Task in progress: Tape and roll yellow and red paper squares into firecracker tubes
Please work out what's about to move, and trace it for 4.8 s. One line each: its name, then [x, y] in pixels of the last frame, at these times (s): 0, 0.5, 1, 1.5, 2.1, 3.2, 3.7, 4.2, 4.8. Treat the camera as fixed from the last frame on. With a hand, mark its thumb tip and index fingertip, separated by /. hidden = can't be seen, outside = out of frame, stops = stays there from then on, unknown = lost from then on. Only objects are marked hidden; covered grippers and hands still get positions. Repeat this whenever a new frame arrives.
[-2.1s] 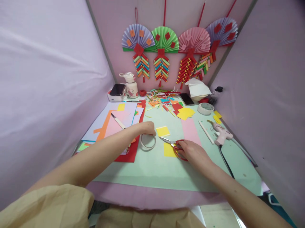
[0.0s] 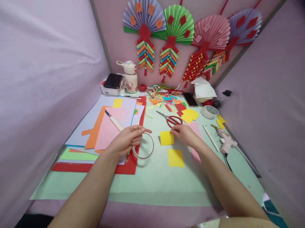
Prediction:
thin white tape roll: [143, 146] [144, 147] [147, 153] [154, 154] [150, 142] [151, 142] [151, 142] [151, 142] hidden
left hand: [148, 129]/[150, 133] [149, 131]/[149, 134] [154, 137]/[154, 140] [162, 142]/[162, 141] [163, 133]/[157, 138] [160, 137]/[158, 140] stops
right hand: [172, 132]/[172, 136] [161, 150]/[159, 133] [166, 143]/[161, 136] [165, 140]/[165, 143] [171, 130]/[170, 134] [171, 132]/[171, 135] [172, 132]/[171, 135] [175, 130]/[172, 130] [169, 139]/[165, 136]

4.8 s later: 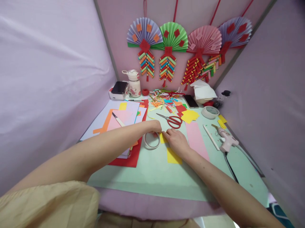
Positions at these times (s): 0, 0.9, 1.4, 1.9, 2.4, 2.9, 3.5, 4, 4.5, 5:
thin white tape roll: hidden [151, 140] [150, 140] [150, 140] [150, 139] [150, 139] [155, 138] [142, 138] stops
red-handled scissors: [170, 120] [170, 120] [172, 121] [178, 140] [173, 141] [172, 141] [171, 141] [171, 122] [166, 118] [166, 118]
right hand: [168, 137]/[164, 135] [168, 137]/[162, 133] [174, 124]/[177, 124] [182, 147]/[182, 140] [177, 145]/[177, 140] [176, 144]/[176, 141] [175, 145]/[174, 142] [174, 125]/[174, 122] [162, 138]/[159, 134] [161, 143]/[158, 134]

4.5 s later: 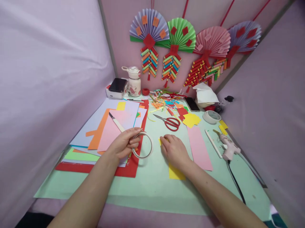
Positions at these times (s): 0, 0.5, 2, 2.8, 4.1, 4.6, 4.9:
thin white tape roll: [142, 145] [143, 144] [142, 146] [151, 162] [152, 154] [152, 160] [150, 159]
yellow paper square: [162, 141] [164, 140] [161, 132] stops
yellow paper square: [176, 172] [176, 172] [176, 172] [168, 154] stops
left hand: [141, 131]/[140, 132] [142, 130]/[140, 133] [142, 132]/[140, 133] [160, 149]/[157, 150] [168, 144]/[163, 151] [163, 150]/[161, 151] [166, 145]/[157, 151]
right hand: [164, 144]/[161, 139] [163, 149]/[159, 139] [173, 143]/[169, 132] [174, 153]/[167, 148] [177, 143]/[177, 147] [175, 146]/[176, 150] [176, 145]/[176, 149]

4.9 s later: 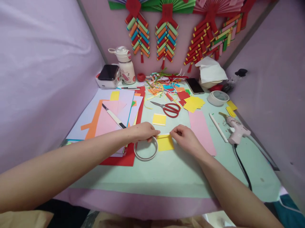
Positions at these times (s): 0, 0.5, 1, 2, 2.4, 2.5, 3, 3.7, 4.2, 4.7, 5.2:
red-handled scissors: [167, 108] [167, 108] [167, 108] [167, 108] [167, 108] [167, 108] [167, 108] [167, 108] [167, 108] [164, 107] [180, 130]
left hand: [162, 133]/[153, 140] [161, 136]/[152, 142] [159, 135]/[152, 142] [157, 136]/[153, 142] [157, 136]/[153, 143] [157, 136]/[153, 143] [157, 138]/[153, 142] [157, 137]/[151, 143] [154, 138]/[151, 141] [153, 139]/[151, 142] [153, 140]/[151, 143]
right hand: [173, 133]/[173, 137] [172, 133]/[173, 138] [172, 133]/[173, 138] [172, 133]/[173, 138] [173, 134]/[174, 136] [176, 133]/[175, 133] [171, 140]/[165, 141] [168, 143]/[162, 136] [167, 145]/[160, 137] [172, 111]/[170, 109] [183, 138]/[183, 131]

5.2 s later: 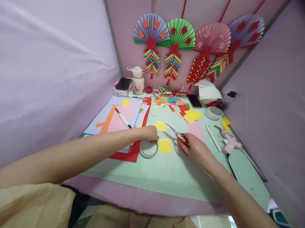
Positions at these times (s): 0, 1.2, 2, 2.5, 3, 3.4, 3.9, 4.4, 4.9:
thin white tape roll: [149, 147] [147, 145] [148, 140] [143, 146] [144, 144] [145, 148] [154, 156] [152, 160] [148, 157]
red-handled scissors: [179, 136] [173, 151] [184, 144] [169, 121] stops
yellow paper square: [165, 146] [165, 146] [165, 146] [165, 146] [163, 144] [163, 145] [162, 141] stops
left hand: [156, 141]/[153, 144] [154, 140]/[152, 141] [156, 130]/[153, 131] [147, 132]/[146, 134] [147, 130]/[145, 133] [150, 134]/[148, 136] [161, 146]/[159, 147] [161, 146]/[159, 148] [161, 144]/[154, 151]
right hand: [181, 142]/[182, 137] [179, 156]/[177, 152] [186, 149]/[185, 144] [169, 133]/[166, 129] [162, 148]/[156, 141] [170, 148]/[165, 144] [167, 145]/[165, 149] [165, 147]/[167, 152] [170, 145]/[170, 150]

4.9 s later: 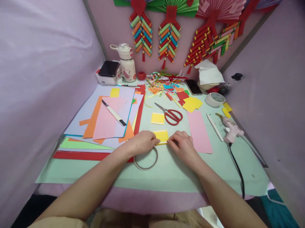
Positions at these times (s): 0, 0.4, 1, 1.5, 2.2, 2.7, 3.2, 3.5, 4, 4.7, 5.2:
left hand: [160, 140]/[152, 148] [158, 142]/[152, 148] [157, 142]/[153, 147] [156, 142]/[153, 145] [157, 142]/[154, 144] [157, 142]/[154, 145] [157, 142]/[154, 147] [158, 142]/[154, 146] [152, 142]/[150, 146] stops
right hand: [170, 140]/[170, 145] [171, 141]/[171, 145] [171, 142]/[171, 145] [171, 142]/[172, 145] [170, 142]/[171, 145] [177, 137]/[177, 138] [168, 150]/[162, 151] [168, 151]/[164, 153] [168, 153]/[161, 147] [176, 136]/[169, 130] [175, 118]/[176, 120]

